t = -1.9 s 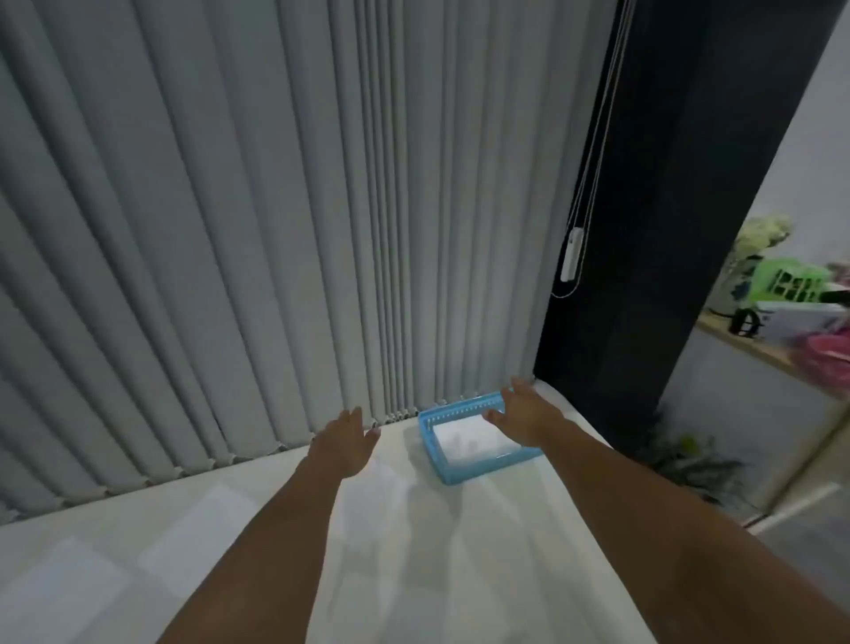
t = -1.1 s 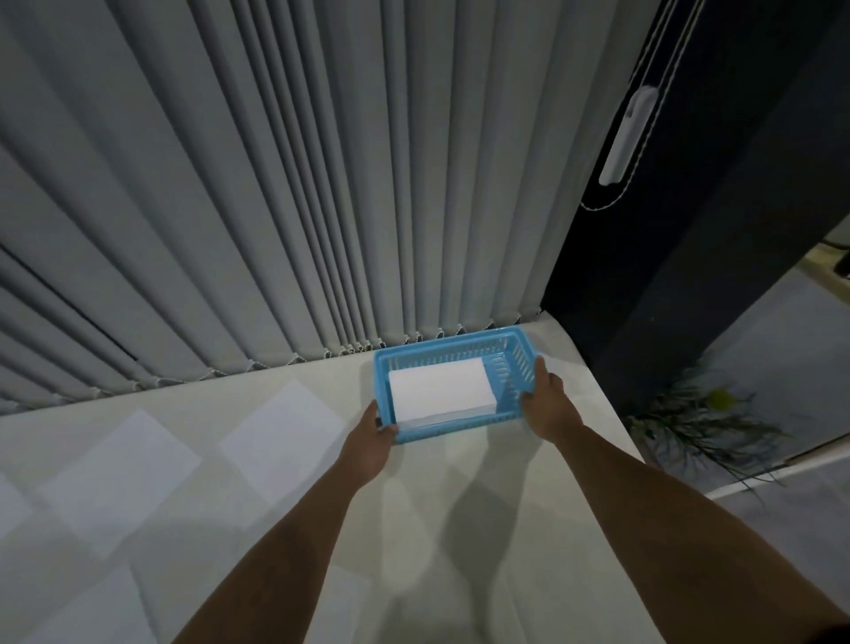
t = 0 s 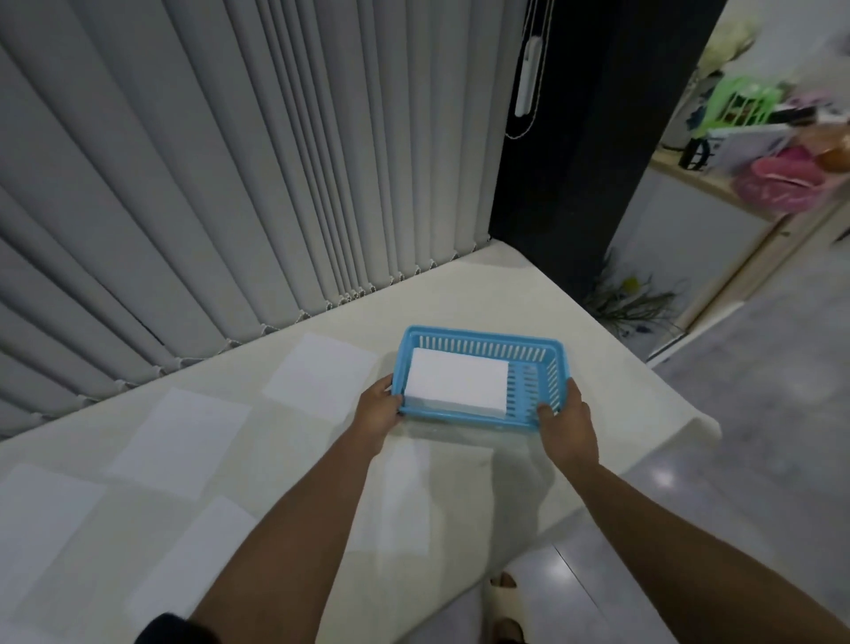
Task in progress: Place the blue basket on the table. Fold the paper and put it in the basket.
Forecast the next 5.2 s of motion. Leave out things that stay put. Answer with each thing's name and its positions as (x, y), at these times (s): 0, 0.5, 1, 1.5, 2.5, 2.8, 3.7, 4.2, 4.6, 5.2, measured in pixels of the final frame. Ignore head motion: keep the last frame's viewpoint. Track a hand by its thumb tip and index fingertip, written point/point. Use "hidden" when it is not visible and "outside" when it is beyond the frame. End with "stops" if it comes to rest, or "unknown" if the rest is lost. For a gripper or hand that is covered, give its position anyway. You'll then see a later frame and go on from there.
blue plastic basket: (479, 378) (471, 394) stops
white paper napkin: (388, 494) (388, 494) (388, 494) (388, 494) (340, 494) (356, 515) (363, 502) (362, 499) (323, 429) (403, 371)
left hand: (400, 404)/(402, 377) (387, 410)/(392, 388) (327, 434)/(324, 422) (312, 510)/(291, 505) (265, 499)/(273, 480) (318, 540)/(319, 514) (325, 499)/(315, 474) (327, 489)/(326, 490) (314, 452)/(305, 444) (352, 367)/(357, 369)
right hand: (542, 402)/(570, 382) (523, 426)/(560, 403) (458, 400)/(468, 364) (344, 444)/(331, 432) (319, 436)/(319, 441) (355, 472)/(361, 475) (364, 488)/(380, 467) (388, 477)/(388, 454) (342, 459)/(344, 477) (428, 381)/(424, 384)

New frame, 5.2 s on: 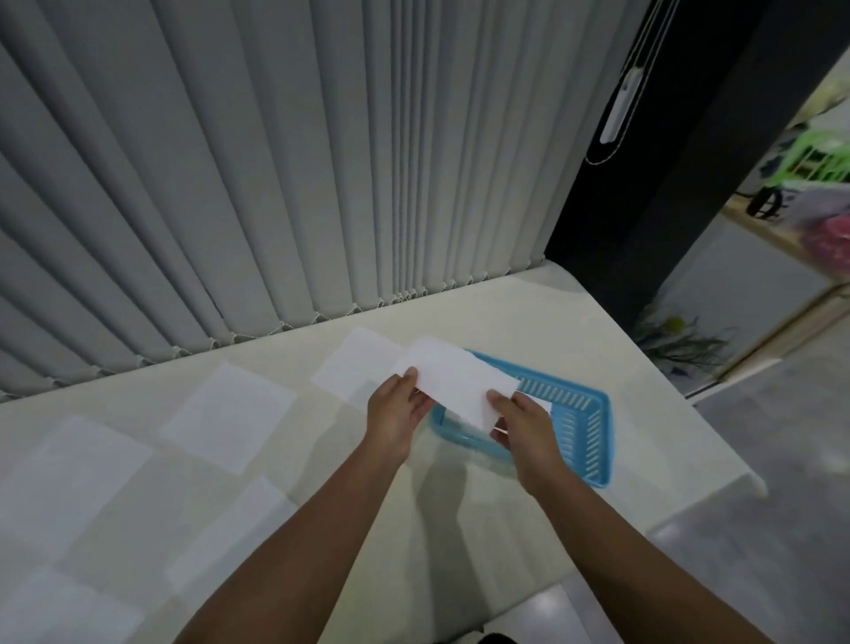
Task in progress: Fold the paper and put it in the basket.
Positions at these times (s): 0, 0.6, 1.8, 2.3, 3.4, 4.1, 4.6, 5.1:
white paper napkin: (456, 381) (503, 412) (499, 408) (501, 408) (499, 407) (490, 406) stops
left hand: (417, 371)/(422, 374) (431, 394)/(443, 390) (426, 399)/(445, 390) (438, 396)/(445, 384) (444, 402)/(445, 381) (474, 404)/(462, 369) (358, 383)/(339, 366) (341, 365)/(322, 351)
right hand: (491, 397)/(487, 399) (551, 415)/(550, 424) (543, 408)/(541, 415) (550, 416)/(554, 410) (544, 421)/(547, 403) (515, 423)/(531, 395) (440, 357)/(434, 343) (369, 345)/(350, 328)

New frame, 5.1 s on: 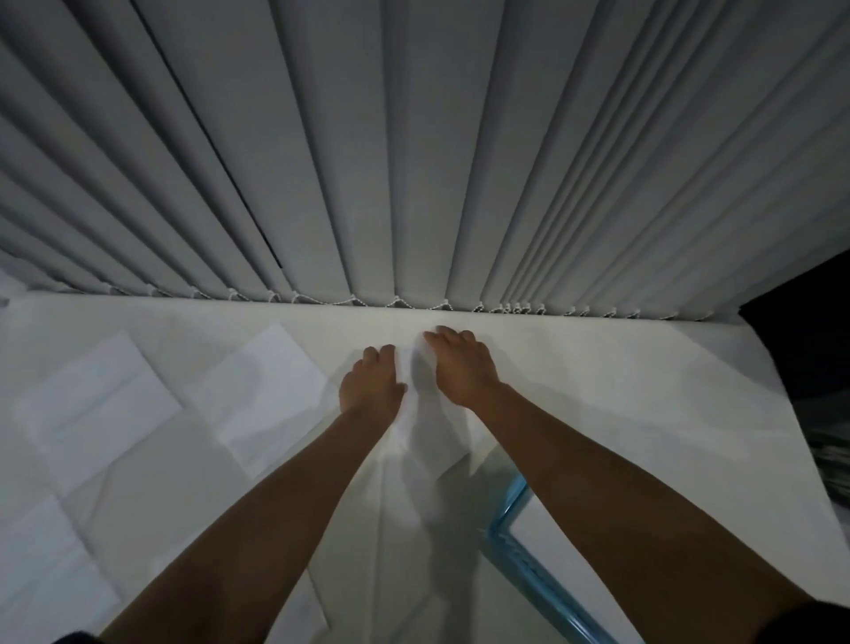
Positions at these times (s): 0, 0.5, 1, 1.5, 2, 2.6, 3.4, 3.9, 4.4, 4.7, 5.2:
white paper napkin: (428, 409) (442, 410) (454, 416) (447, 425) (460, 386) (550, 488) (598, 564) (592, 556) (586, 552) stops
left hand: (403, 382)/(388, 352) (399, 376)/(401, 370) (432, 441)/(432, 419) (441, 404)/(430, 388) (452, 390)/(436, 387) (521, 465)/(522, 457) (505, 491)/(523, 483) (503, 493)/(531, 479) (499, 491)/(531, 475) (501, 499)/(528, 480) (496, 508)/(523, 484)
right hand: (446, 366)/(430, 332) (463, 354)/(454, 354) (500, 417)/(480, 413) (491, 413)/(478, 375) (487, 444)/(480, 453) (585, 528)/(603, 572) (678, 630)/(663, 639) (667, 620)/(658, 625) (659, 614)/(649, 612) (663, 622)/(667, 600) (657, 623)/(662, 596)

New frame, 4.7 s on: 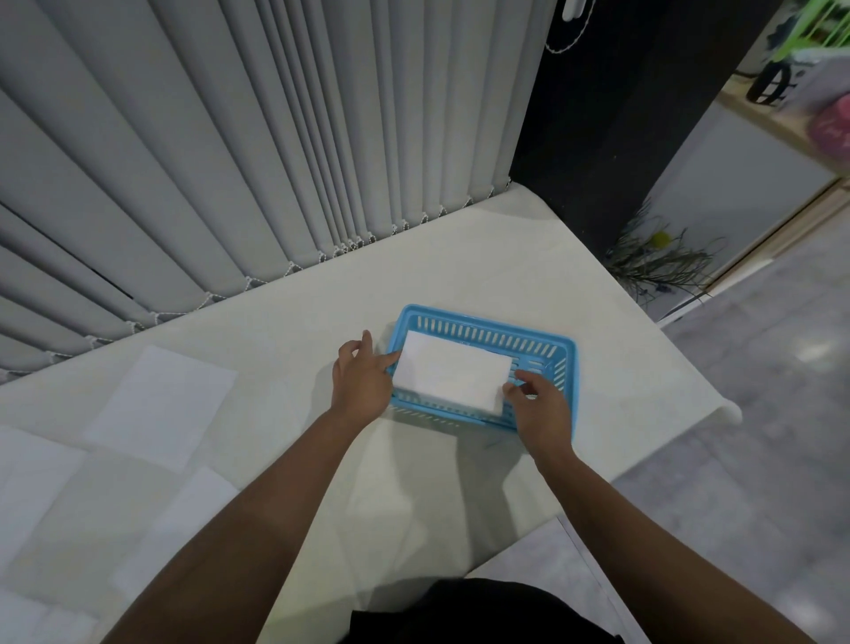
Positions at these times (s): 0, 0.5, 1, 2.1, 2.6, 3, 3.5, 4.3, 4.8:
blue plastic basket: (479, 370) (479, 370) (478, 373) (318, 411) stops
white paper napkin: (452, 372) (453, 373) (454, 378) (266, 436) (225, 470) stops
white paper napkin: (174, 534) (174, 534) (174, 534) (174, 534) (174, 534) (174, 534) (173, 602) (201, 606) (121, 585)
left hand: (378, 368)/(397, 349) (377, 375)/(394, 353) (378, 370)/(397, 381) (195, 442)/(217, 430) (133, 539)/(121, 516) (138, 578)/(126, 554) (102, 614)/(110, 607) (175, 575)/(174, 568) (106, 605)/(115, 585)
right hand: (511, 382)/(515, 372) (510, 386)/(513, 372) (548, 393)/(557, 385) (369, 427)/(407, 399) (229, 499)/(225, 457) (200, 510)/(178, 487) (180, 527)/(183, 517) (231, 583)/(254, 537) (207, 558)/(225, 528)

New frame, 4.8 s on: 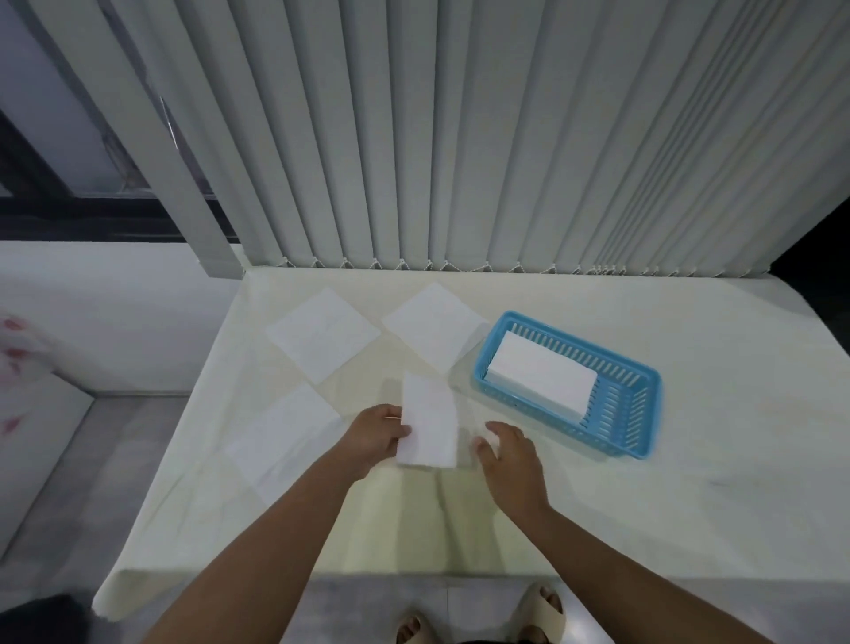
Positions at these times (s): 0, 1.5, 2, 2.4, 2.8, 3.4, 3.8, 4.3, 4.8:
white paper napkin: (428, 421) (534, 351) (554, 375) (548, 371) (543, 374) stops
left hand: (408, 431)/(413, 422) (504, 338)/(511, 339) (480, 345)/(490, 343) (478, 349)/(490, 342) (463, 349)/(477, 336) (460, 350)/(479, 336) (476, 353)/(493, 343) (540, 363)/(537, 334) (529, 356)/(511, 320)
right hand: (479, 437)/(485, 427) (571, 365)/(572, 376) (600, 387)/(604, 392) (592, 379)/(593, 390) (584, 378)/(591, 388) (584, 377)/(591, 387) (580, 374)/(589, 387) (559, 376)/(574, 357) (561, 380)/(577, 352)

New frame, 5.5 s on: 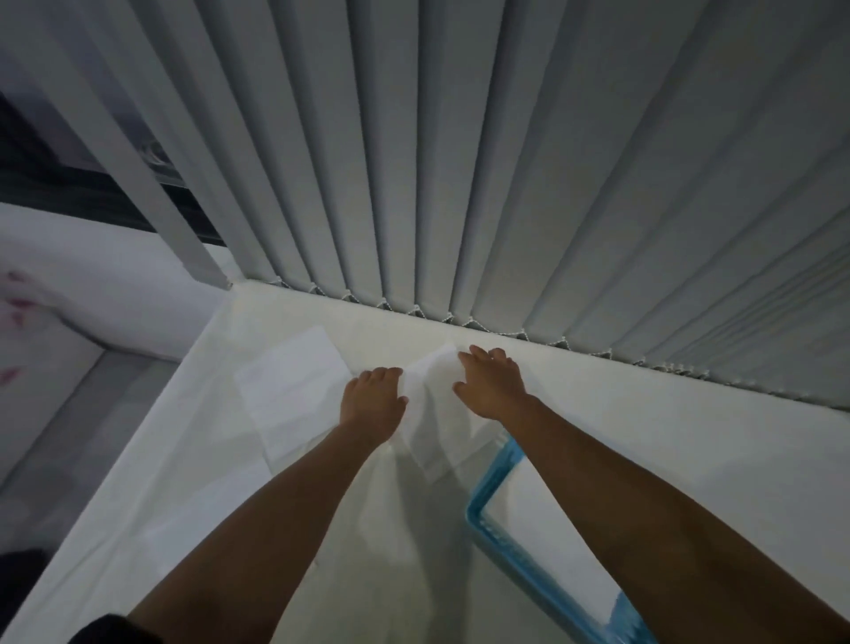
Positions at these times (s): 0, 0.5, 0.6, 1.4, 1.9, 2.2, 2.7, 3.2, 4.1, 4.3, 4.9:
white paper napkin: (445, 412) (442, 405) (441, 408) (446, 426) (443, 429) (439, 422) (443, 418) (550, 505) (574, 546) (570, 541) (567, 539)
left hand: (404, 394)/(398, 368) (395, 380)/(409, 363) (396, 373)/(413, 360) (417, 422)/(426, 409) (431, 405)/(426, 401) (426, 409)/(421, 397) (442, 413)/(447, 397) (503, 470)/(506, 490) (476, 467)/(506, 455) stops
right hand: (456, 381)/(463, 358) (454, 364)/(447, 340) (457, 364)/(451, 353) (488, 407)/(470, 400) (487, 411)/(475, 380) (499, 398)/(487, 381) (466, 452)/(443, 489) (576, 537)/(579, 559) (628, 579)/(623, 601) (620, 570)/(614, 589) (630, 576)/(626, 573)

